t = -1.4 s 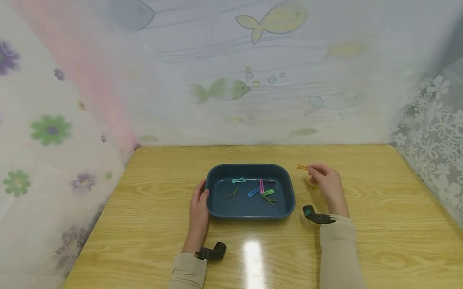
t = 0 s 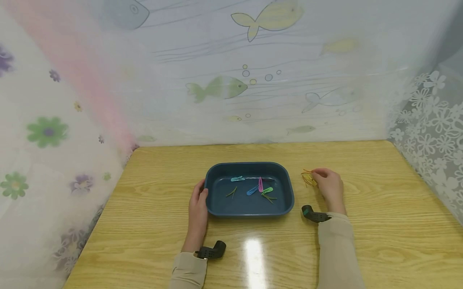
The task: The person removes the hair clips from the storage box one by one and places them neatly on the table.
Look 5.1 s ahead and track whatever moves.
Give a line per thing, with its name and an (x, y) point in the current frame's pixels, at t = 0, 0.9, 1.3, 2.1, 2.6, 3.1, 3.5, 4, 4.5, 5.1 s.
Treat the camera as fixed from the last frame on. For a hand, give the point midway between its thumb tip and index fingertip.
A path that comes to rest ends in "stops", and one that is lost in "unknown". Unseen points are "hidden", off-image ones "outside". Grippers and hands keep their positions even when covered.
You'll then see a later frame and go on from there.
right hand: (311, 171) (314, 170) (314, 164) (295, 159) (284, 164) (275, 169) (270, 174) (264, 179) (260, 186) (260, 195)

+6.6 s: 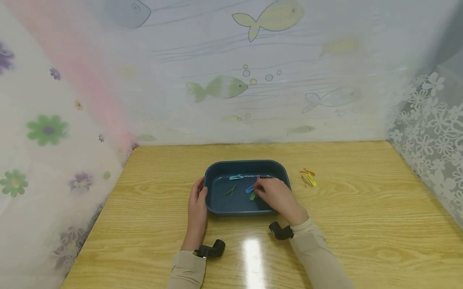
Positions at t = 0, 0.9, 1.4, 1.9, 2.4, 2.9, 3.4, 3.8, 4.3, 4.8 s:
light green clip: (253, 195) (260, 186) (268, 178) (280, 171) (287, 168) (292, 168) (298, 168) (300, 169) stops
right hand: (253, 190) (260, 182) (269, 176) (281, 169) (289, 165) (295, 165) (301, 166) (303, 167) (303, 170) (304, 171)

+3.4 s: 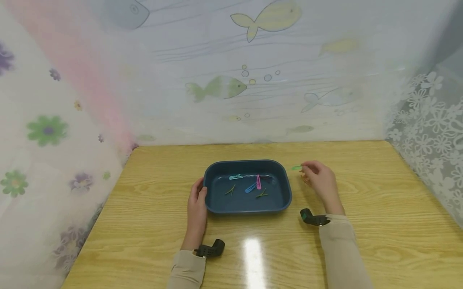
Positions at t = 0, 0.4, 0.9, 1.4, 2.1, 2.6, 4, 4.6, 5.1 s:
right hand: (300, 165) (302, 166) (302, 169) (303, 170) (303, 172) (303, 172) (300, 160) (295, 159) (284, 163)

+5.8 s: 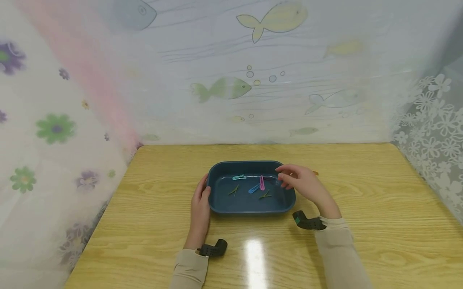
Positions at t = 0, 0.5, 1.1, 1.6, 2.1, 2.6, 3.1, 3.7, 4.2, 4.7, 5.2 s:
right hand: (276, 173) (266, 179) (262, 182) (260, 184) (258, 188) (256, 192) (257, 193) (259, 195) (257, 195) (256, 192) (259, 183)

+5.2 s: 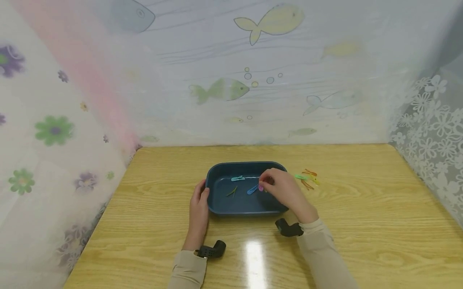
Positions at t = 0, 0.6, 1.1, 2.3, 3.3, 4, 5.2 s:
translucent yellow clip: (265, 189) (270, 183) (273, 180) (287, 172) (290, 170) (295, 173) (296, 177)
right hand: (258, 184) (265, 178) (270, 175) (288, 168) (291, 172) (296, 175) (297, 179)

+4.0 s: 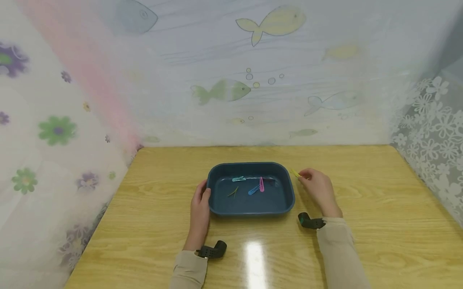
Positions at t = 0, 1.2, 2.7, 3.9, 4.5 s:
right hand: (297, 176) (298, 180) (293, 171) (272, 177) (268, 178)

